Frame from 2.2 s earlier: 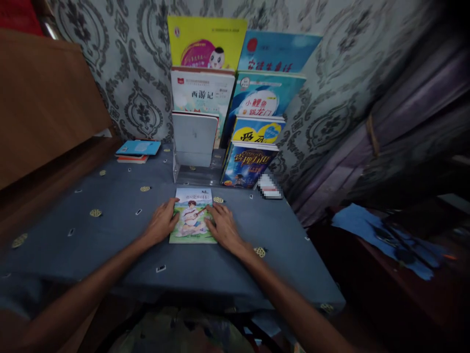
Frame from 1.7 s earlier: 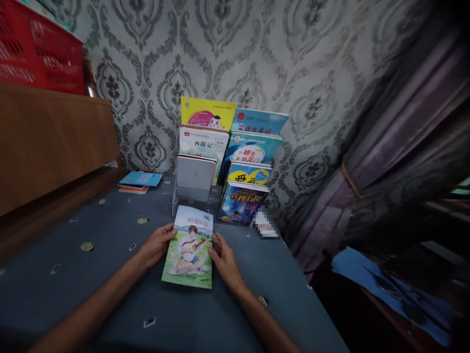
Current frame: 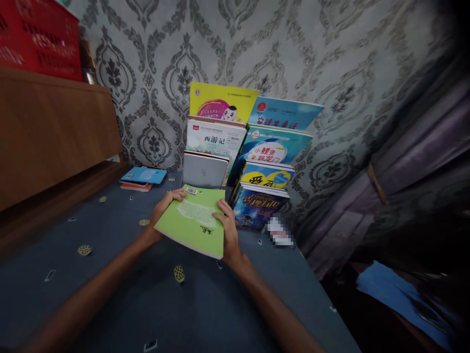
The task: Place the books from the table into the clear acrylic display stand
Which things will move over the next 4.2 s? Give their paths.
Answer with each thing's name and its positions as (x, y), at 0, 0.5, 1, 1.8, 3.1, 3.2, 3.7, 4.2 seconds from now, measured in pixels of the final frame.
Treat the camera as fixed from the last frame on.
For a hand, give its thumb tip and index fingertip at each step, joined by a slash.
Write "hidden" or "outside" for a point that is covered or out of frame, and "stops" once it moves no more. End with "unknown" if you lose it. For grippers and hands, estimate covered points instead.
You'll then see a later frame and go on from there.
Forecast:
green-backed book with guitar boy cover: (195, 220) (206, 175) (210, 173) (208, 178) stops
left hand: (185, 210)/(181, 203) (184, 178)/(186, 177) (188, 172)/(190, 174) (188, 178)/(188, 175) (187, 175)/(188, 169) stops
right hand: (212, 226)/(210, 216) (221, 188)/(221, 178) (224, 183)/(223, 175) (222, 187)/(220, 181) (223, 191)/(222, 184) (224, 191)/(222, 184) (223, 188)/(221, 179) (219, 185)/(225, 168)

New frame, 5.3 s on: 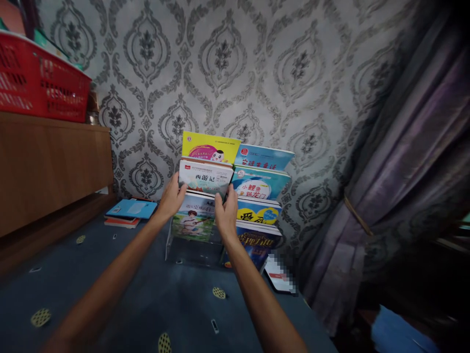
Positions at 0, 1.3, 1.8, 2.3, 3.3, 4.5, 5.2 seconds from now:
blue-backed book with straw-hat child cover: (132, 208) (132, 208) (132, 208) (132, 208) (132, 207) (120, 244) (125, 292)
left hand: (185, 184)/(184, 171) (239, 171)/(235, 167) (239, 169)/(235, 168) (218, 134)/(221, 132) (144, 218)/(148, 212) (106, 265)/(121, 256) (109, 335)/(135, 312)
right hand: (218, 194)/(228, 182) (278, 179)/(276, 175) (279, 179)/(279, 176) (295, 163)/(296, 159) (175, 321)/(166, 306) (168, 315)/(158, 315) (177, 304)/(170, 294)

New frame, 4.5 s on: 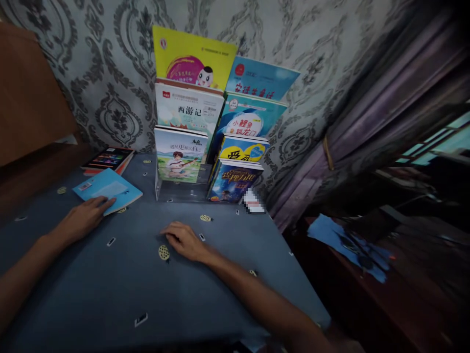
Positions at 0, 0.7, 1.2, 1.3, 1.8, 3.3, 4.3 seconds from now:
blue-backed book with straw-hat child cover: (108, 191) (124, 227) (169, 251) (175, 250) (172, 247) (173, 242) (169, 243)
left hand: (99, 209)/(113, 201) (118, 253)/(138, 237) (159, 292)/(183, 283) (161, 293)/(184, 291) (146, 268)/(166, 253) (153, 224)/(158, 218) (152, 220)/(158, 211)
right hand: (166, 235)/(157, 237) (173, 228)/(166, 222) (185, 228)/(178, 222) (188, 226)/(182, 220) (185, 233)/(177, 224) (158, 225)/(151, 211) (187, 218)/(184, 207)

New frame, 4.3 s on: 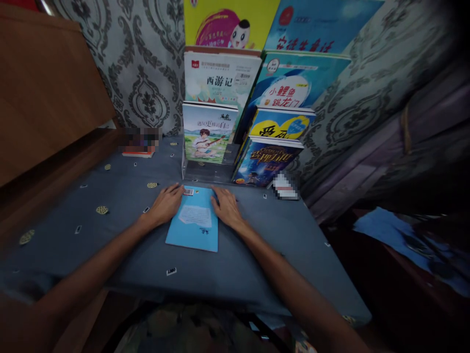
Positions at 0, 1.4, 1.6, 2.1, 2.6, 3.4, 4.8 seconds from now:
blue-backed book with straw-hat child cover: (195, 217) (183, 213) stops
left hand: (180, 196)/(185, 189) (212, 202)/(205, 206) (212, 202)/(205, 206) (213, 203)/(206, 206) (213, 208)/(207, 205) (182, 250)/(189, 239) (171, 234)/(176, 227)
right hand: (212, 197)/(209, 187) (226, 191)/(220, 184) (227, 190)/(220, 183) (227, 191)/(219, 183) (221, 196)/(213, 190) (207, 204)/(204, 195) (191, 252)/(183, 252)

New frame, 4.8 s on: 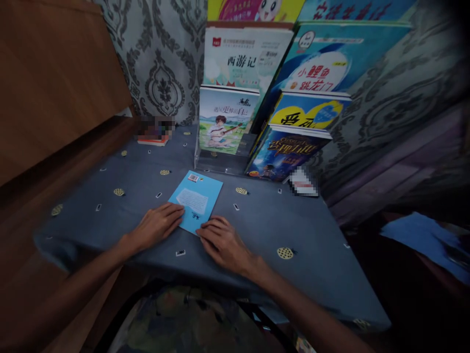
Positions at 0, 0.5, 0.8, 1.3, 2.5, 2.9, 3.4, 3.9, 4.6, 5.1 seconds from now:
blue-backed book with straw-hat child cover: (195, 200) (191, 203) (191, 203) (191, 201) (190, 200) (191, 200) (192, 200) (193, 202) (200, 233) (201, 255)
left hand: (182, 219)/(187, 213) (182, 178)/(192, 173) (183, 177)/(192, 172) (183, 178)/(191, 172) (176, 230)/(193, 231) (196, 229)/(213, 229) (203, 222)/(216, 218) (172, 204)/(179, 194) (173, 244)/(188, 231) (174, 265)/(194, 248)
right hand: (201, 236)/(193, 236) (190, 184)/(185, 183) (202, 185)/(196, 183) (216, 190)/(212, 184) (215, 191)/(212, 184) (218, 189)/(213, 183) (220, 186)/(216, 178) (210, 205)/(205, 196) (209, 268)/(208, 234) (234, 285)/(211, 267)

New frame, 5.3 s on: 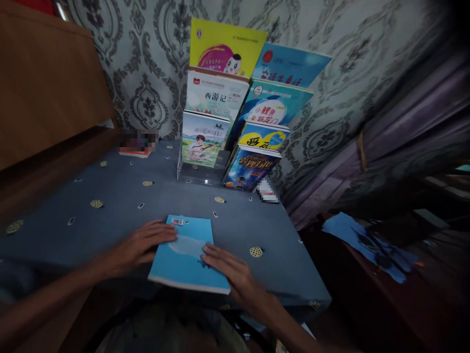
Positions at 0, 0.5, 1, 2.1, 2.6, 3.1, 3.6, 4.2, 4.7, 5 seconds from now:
blue-backed book with straw-hat child cover: (189, 250) (177, 208) (174, 209) (176, 210) (176, 210) (174, 211) (173, 210) (174, 203) stops
left hand: (162, 253)/(177, 238) (184, 182)/(183, 185) (200, 217)/(198, 210) (199, 214)/(195, 215) (199, 214)/(195, 215) (199, 218)/(196, 216) (163, 206)/(163, 201) (169, 213)/(168, 206) (168, 228)/(172, 219) (167, 227)/(171, 220)
right hand: (218, 273)/(200, 256) (204, 203)/(204, 201) (214, 204)/(210, 196) (216, 204)/(211, 197) (216, 204)/(210, 198) (208, 214)/(202, 210) (200, 215)/(198, 203) (196, 198)/(193, 190) (193, 207)/(188, 198) (189, 219)/(181, 211)

